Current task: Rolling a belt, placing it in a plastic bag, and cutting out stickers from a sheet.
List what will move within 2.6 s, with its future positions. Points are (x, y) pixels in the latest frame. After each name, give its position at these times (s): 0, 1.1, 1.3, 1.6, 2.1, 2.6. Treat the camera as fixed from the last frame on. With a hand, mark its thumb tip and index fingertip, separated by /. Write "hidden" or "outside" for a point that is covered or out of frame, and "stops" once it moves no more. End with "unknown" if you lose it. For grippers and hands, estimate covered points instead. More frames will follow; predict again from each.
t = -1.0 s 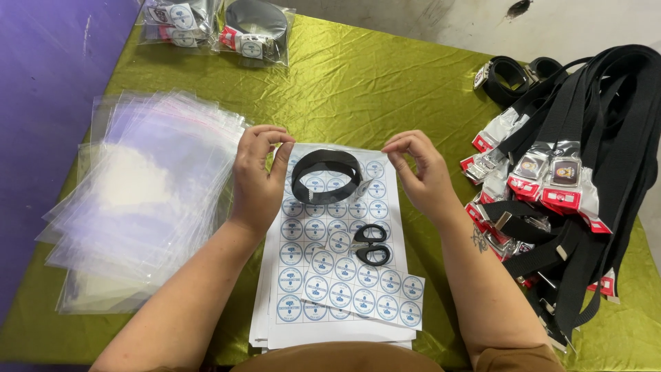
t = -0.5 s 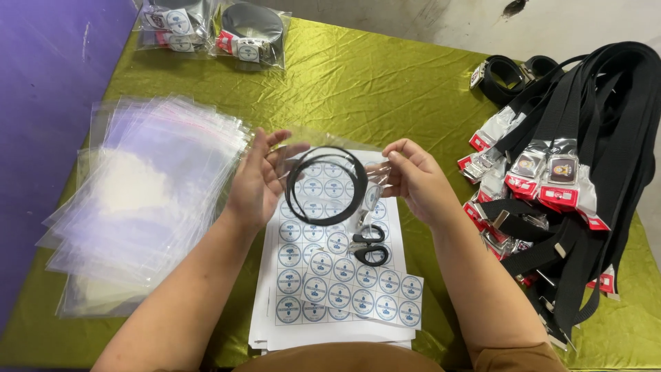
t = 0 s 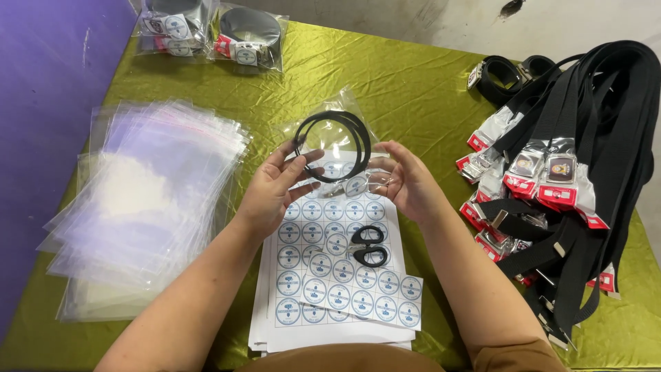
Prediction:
rolled black belt in clear plastic bag: (333, 149) (334, 145) (321, 125) (264, 47) (256, 20) (257, 21)
left hand: (301, 160)/(304, 141) (311, 153)/(299, 138) (297, 132)/(287, 114) (238, 45)/(227, 31) (233, 10)/(232, 4) outside
right hand: (393, 145)/(380, 149) (365, 166)/(353, 160) (366, 165)/(352, 154) (373, 160)/(360, 152) (372, 162)/(363, 158) (373, 161)/(363, 157)

